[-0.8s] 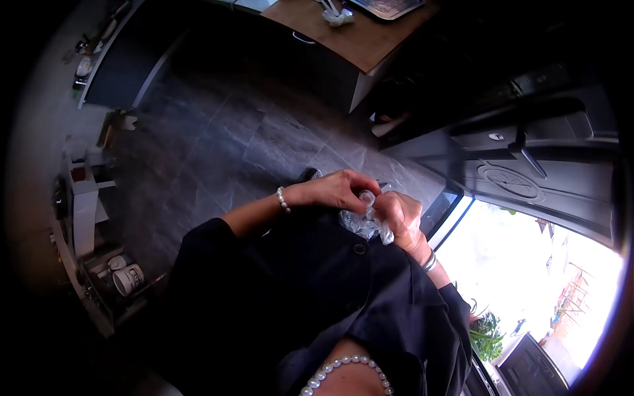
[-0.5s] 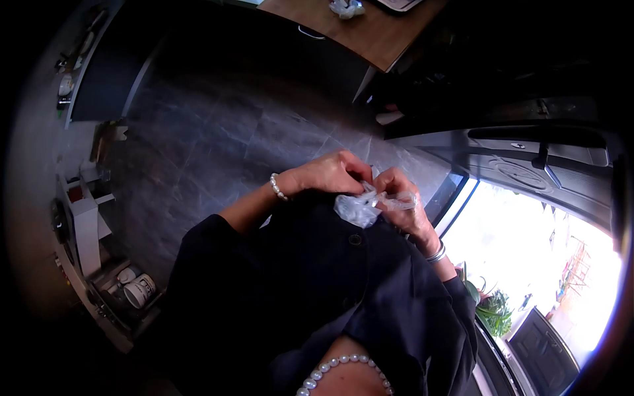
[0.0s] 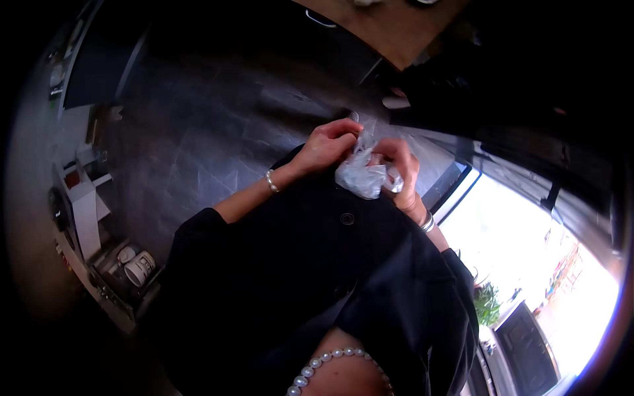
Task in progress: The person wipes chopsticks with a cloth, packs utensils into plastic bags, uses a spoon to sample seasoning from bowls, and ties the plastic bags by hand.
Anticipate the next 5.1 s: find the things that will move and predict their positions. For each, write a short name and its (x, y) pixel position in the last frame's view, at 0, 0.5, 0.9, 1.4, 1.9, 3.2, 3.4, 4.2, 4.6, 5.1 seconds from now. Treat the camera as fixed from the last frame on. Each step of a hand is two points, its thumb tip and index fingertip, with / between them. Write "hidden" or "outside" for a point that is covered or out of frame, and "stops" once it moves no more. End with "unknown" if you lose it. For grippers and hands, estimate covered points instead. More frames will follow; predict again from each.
small clear plastic bag: (363, 172) (351, 101) (353, 83) (328, 66) (331, 57) (345, 48) (332, 49) (304, 43) (314, 34) (332, 47)
left hand: (354, 139)/(363, 136) (347, 74)/(345, 74) (330, 42)/(339, 42) (311, 44)/(312, 39) (275, 23)/(281, 22) (346, 45)/(350, 61) (325, 27)/(336, 38) outside/(285, 1) outside (330, 20)/(351, 2)
right hand: (370, 158)/(379, 148) (368, 107)/(380, 103) (365, 71)/(379, 66) (362, 59)/(361, 61) (385, 75)/(377, 73) (354, 45)/(348, 39) (339, 60)/(330, 56) (317, 34)/(308, 44) (327, 29)/(314, 38) (334, 18)/(327, 40)

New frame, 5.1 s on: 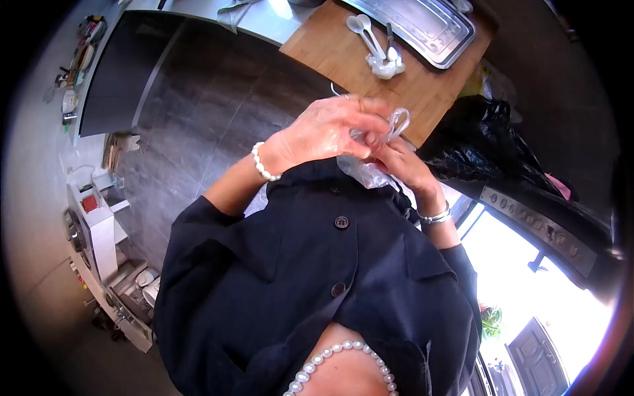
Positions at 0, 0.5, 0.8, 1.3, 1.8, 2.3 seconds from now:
small clear plastic bag: (367, 166) (352, 160) (359, 163) (351, 176) (343, 179) (346, 177)
left hand: (365, 138)/(386, 120) (365, 130)/(368, 137) (364, 141)/(378, 125) (333, 174)/(342, 172) (344, 175)/(357, 149) (344, 167)/(350, 155)
right hand: (369, 137)/(360, 147) (374, 130)/(363, 146) (365, 141)/(357, 140) (356, 170)/(352, 159) (343, 170)/(353, 160) (344, 175)/(344, 155)

